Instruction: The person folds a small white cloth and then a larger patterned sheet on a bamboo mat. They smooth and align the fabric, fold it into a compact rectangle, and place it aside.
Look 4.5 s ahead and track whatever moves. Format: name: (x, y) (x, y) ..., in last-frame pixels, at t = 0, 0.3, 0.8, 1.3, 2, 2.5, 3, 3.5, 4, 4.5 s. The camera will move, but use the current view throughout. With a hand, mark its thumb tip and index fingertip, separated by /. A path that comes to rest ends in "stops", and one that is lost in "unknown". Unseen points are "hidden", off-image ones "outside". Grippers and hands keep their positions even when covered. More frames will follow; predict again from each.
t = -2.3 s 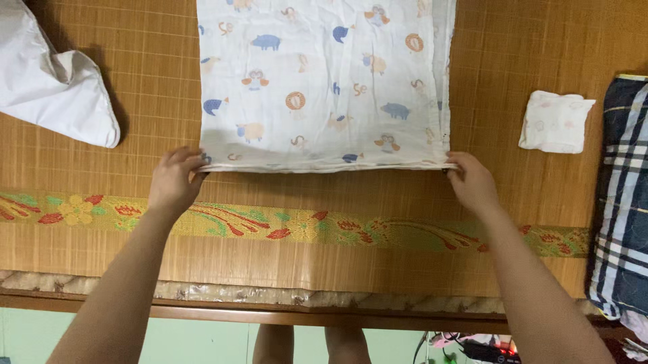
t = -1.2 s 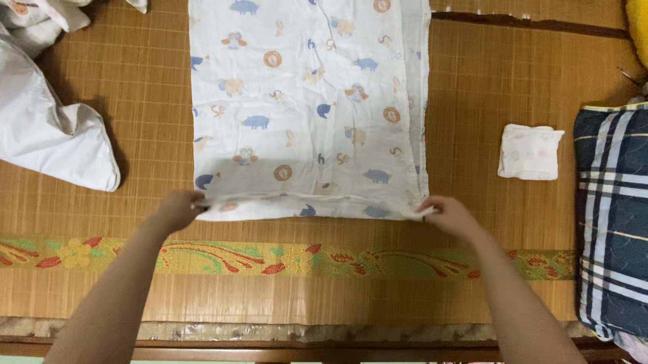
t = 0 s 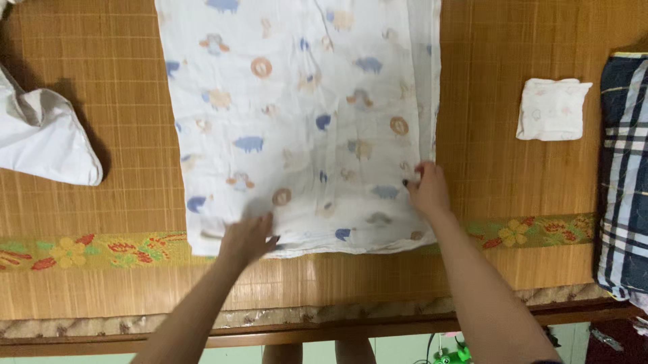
white animal-print sheet: (304, 106) (307, 107) (309, 84) (287, 86) (286, 45) (270, 26) (266, 35) (290, 22) (315, 15) (301, 26)
left hand: (278, 239)/(265, 223) (274, 250)/(264, 251) (313, 93)/(308, 73) (352, 30)/outside outside outside outside outside outside outside
right hand: (411, 183)/(419, 167) (416, 211)/(426, 199) (412, 94)/(425, 72) (417, 49)/(436, 11) (408, 42)/outside outside outside outside outside outside

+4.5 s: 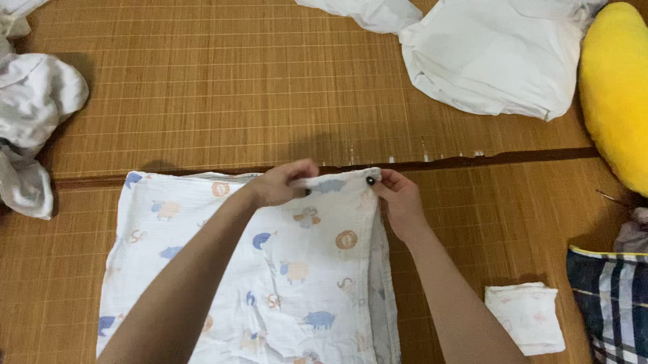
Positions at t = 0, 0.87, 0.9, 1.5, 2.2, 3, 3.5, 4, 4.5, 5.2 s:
white animal-print sheet: (248, 313) (264, 313) (263, 313) (254, 312) (260, 289) (269, 291) (271, 294) (272, 294) (272, 298) (278, 310)
left hand: (306, 197)/(316, 181) (137, 192)/(148, 178) (138, 190)/(149, 175) (102, 185)/(77, 183) (225, 209)/(196, 173) (227, 210)/(192, 172) (228, 212)/(192, 178) (223, 204)/(199, 179) (205, 206)/(200, 192) outside
right hand: (373, 182)/(371, 174) (404, 167)/(407, 162) (404, 168)/(407, 163) (377, 160)/(378, 157) (349, 141)/(357, 133) (350, 136)/(358, 136) (362, 134)/(361, 131) (357, 138)/(366, 117) (334, 191)/(325, 169) (397, 336)/(407, 322)

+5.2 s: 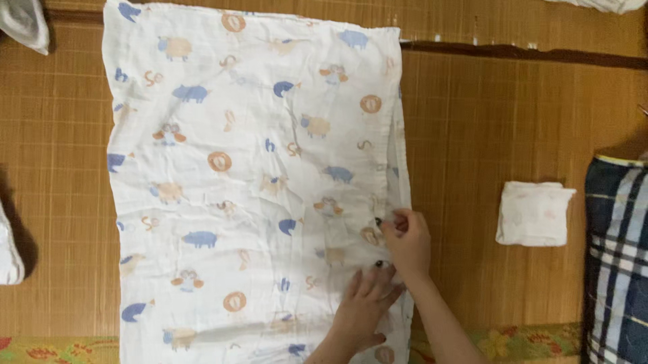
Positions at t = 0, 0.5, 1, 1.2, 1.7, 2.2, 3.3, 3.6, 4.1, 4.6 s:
white animal-print sheet: (263, 187) (263, 197) (261, 196) (256, 192) (263, 197) (256, 197) (261, 204) (261, 204) (262, 203) (262, 209)
left hand: (382, 339)/(399, 286) (389, 349)/(406, 330) (396, 330)/(404, 326) (395, 350)/(398, 346) (403, 352)/(406, 349) (395, 358)/(405, 324) (385, 350)/(380, 338) outside/(380, 342) outside/(400, 345) (327, 342)/(325, 344)
right hand: (384, 225)/(395, 214) (399, 204)/(401, 197) (395, 212)/(399, 199) (397, 211)/(393, 202) (391, 206)/(388, 200) (392, 203)/(389, 199) (393, 199)/(392, 197) (393, 199)/(393, 195) (378, 233)/(365, 204) (385, 313)/(399, 284)

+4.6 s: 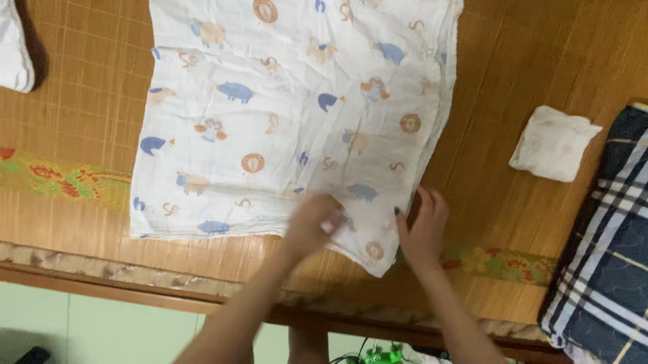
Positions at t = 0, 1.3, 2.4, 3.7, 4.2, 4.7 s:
white animal-print sheet: (301, 81) (304, 118) (312, 73) outside outside outside
left hand: (340, 224)/(338, 225) (128, 263)/(127, 255) outside outside outside (100, 28)/(108, 33)
right hand: (400, 213)/(421, 189) (418, 288)/(432, 279) (544, 115)/(545, 99) outside (490, 46)/(526, 41) (495, 122)/(500, 122)

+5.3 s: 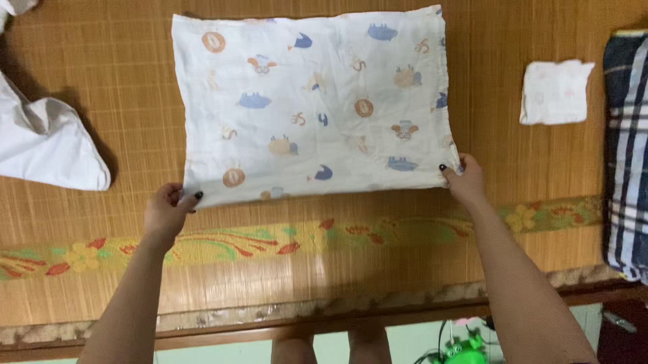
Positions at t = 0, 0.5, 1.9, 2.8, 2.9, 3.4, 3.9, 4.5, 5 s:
white animal-print sheet: (316, 106) (315, 133) (302, 131) (303, 123) (306, 125) (309, 130) (270, 138) (282, 135) (254, 137)
left hand: (196, 198)/(189, 193) (237, 156)/(205, 121) (378, 174)/(377, 139) (426, 196)/(428, 184) (428, 197)/(428, 185) (387, 200)/(377, 173) (270, 204)/(268, 194) (241, 195)/(244, 183) (230, 194)/(211, 188)
right hand: (444, 170)/(455, 161) (410, 131)/(416, 103) (413, 64)/(423, 58) (421, 66)/(421, 64) (424, 70)/(424, 66) (411, 47)/(422, 29) (291, 53)/(289, 15) (253, 48)/(247, 0) (231, 79)/(212, 49)

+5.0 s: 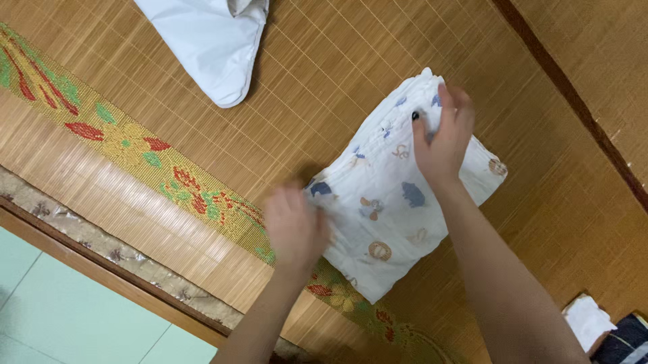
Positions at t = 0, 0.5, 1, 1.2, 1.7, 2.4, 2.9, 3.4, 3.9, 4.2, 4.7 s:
white animal-print sheet: (397, 187) (383, 192) (369, 175) (366, 176) (363, 181) (356, 178) (355, 175) (356, 184) (364, 185) (362, 187) (355, 186)
left hand: (316, 211)/(300, 187) (342, 252)/(360, 181) (270, 165)/(292, 137) (280, 173)/(325, 169) (275, 195)/(318, 203) (244, 242)/(302, 229) (263, 217)/(281, 206) (262, 225)/(274, 213) (310, 251)/(350, 206) (304, 214)/(330, 193) (265, 246)/(282, 232)
right hand: (419, 119)/(442, 87) (408, 144)/(411, 107) (391, 252)/(388, 228) (378, 259)/(375, 233) (351, 278)/(357, 243) (349, 281)/(371, 257) (351, 278)/(375, 258) (349, 288)/(367, 259) (365, 246)/(377, 219) (381, 261)/(394, 233) (341, 287)/(348, 264)

